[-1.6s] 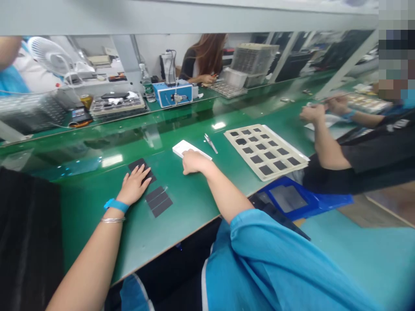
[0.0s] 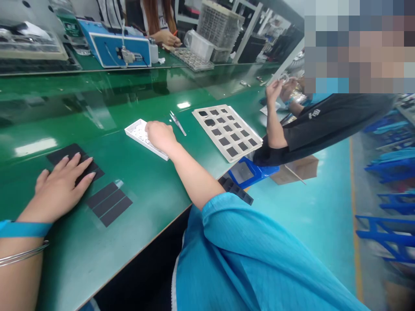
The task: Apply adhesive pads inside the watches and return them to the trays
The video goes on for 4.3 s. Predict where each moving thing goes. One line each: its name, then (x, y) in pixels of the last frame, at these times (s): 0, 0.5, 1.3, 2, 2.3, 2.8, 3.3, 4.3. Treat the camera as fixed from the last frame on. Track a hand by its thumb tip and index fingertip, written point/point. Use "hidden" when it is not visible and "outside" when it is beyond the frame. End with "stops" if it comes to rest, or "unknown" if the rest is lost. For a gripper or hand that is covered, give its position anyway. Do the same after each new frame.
white rectangular parts tray: (145, 138) (149, 135) (159, 137) (158, 137) (155, 139) (149, 150) (134, 162) (112, 149)
left hand: (92, 169)/(90, 160) (91, 167)/(88, 160) (86, 167)/(88, 158) (87, 170)/(88, 158) (88, 171)/(90, 159) (89, 173)/(91, 160) (120, 181)/(109, 155) (97, 176)/(82, 153)
right hand: (154, 132)/(147, 134) (132, 136)/(141, 128) (129, 139)/(139, 127) (136, 142)/(139, 130) (134, 145)/(137, 133) (122, 161)/(116, 149) (110, 162)/(104, 163) (140, 130)/(132, 124)

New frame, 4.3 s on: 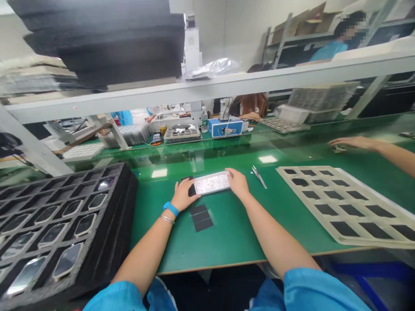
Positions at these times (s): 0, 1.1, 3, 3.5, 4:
white rectangular parts tray: (212, 183) (220, 189) (225, 185) stops
open smartwatch body with yellow battery: (338, 149) (338, 149) hidden hidden (217, 152)
left hand: (197, 197)/(195, 181) (196, 198)/(191, 185) (193, 198)/(189, 184) (197, 198)/(191, 183) (190, 189)/(184, 177)
right hand: (229, 176)/(224, 171) (236, 180)/(229, 173) unknown

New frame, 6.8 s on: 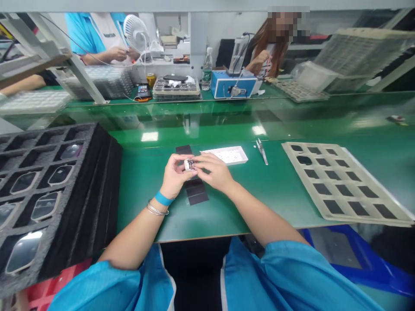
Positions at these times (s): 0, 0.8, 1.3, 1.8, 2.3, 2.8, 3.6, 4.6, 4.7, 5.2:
open smartwatch body with yellow battery: (189, 164) (193, 167) (196, 168) (186, 160) (186, 161) (195, 170) (177, 160) (178, 166) stops
left hand: (199, 173)/(185, 160) (194, 168)/(192, 157) (201, 174)/(196, 161) (191, 164)/(184, 154) (185, 162)/(185, 153) (196, 169)/(196, 162) (179, 158)/(179, 155) (179, 163)/(178, 159) stops
right hand: (195, 168)/(191, 169) (208, 160)/(206, 161) (204, 166)/(202, 171) (199, 170)/(195, 170) (194, 175)/(194, 164) (203, 165)/(205, 161) (191, 165)/(188, 166) (189, 169)/(188, 171) (189, 168)/(188, 172) (190, 165)/(191, 168)

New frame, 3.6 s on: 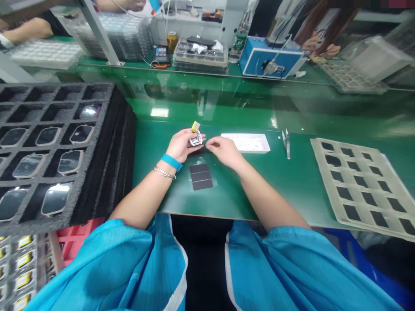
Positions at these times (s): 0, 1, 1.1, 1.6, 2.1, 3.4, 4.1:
open smartwatch body with yellow battery: (196, 138) (194, 146) (194, 146) (195, 146) (201, 152) (207, 151) (203, 145)
left hand: (199, 137)/(199, 134) (197, 142)/(196, 138) (196, 142)/(196, 138) (197, 143)/(196, 140) (205, 148)/(205, 145) (211, 155)/(210, 146) (206, 144)/(205, 138)
right hand: (208, 147)/(205, 147) (204, 151)/(203, 153) (204, 150)/(203, 153) (209, 146)/(210, 149) (205, 150)/(214, 146) (210, 143)/(210, 143) (206, 147)/(202, 145)

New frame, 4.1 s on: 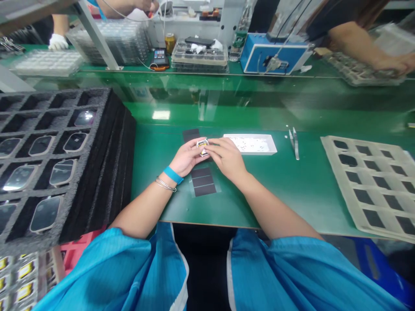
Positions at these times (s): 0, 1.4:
open smartwatch body with yellow battery: (203, 147) (192, 137)
left hand: (206, 146)/(205, 140) (195, 135)/(196, 126)
right hand: (207, 149)/(203, 148) (201, 156)/(204, 134)

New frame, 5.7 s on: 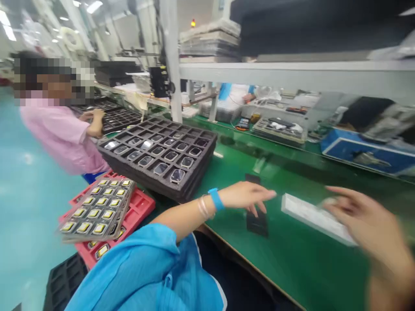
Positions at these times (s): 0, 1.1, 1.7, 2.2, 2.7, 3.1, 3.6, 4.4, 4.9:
open smartwatch body with yellow battery: (328, 204) (274, 194) (273, 189) (275, 196) (276, 197) (278, 200) (276, 199) (274, 206) (256, 189)
left hand: (276, 195)/(273, 199) (275, 201)/(276, 188) (274, 195)/(272, 184) (275, 198)/(275, 187) (278, 201)/(277, 190) (280, 202)/(281, 194) (278, 201)/(279, 194) (273, 205)/(279, 202) (261, 188)/(262, 187)
right hand: (319, 194)/(320, 190) (276, 199)/(273, 197) (301, 200)/(295, 200) (281, 198)/(276, 197) (283, 197)/(283, 197) (284, 198)/(280, 199) (282, 196)/(282, 197) (280, 197)/(279, 194) (275, 193)/(273, 191)

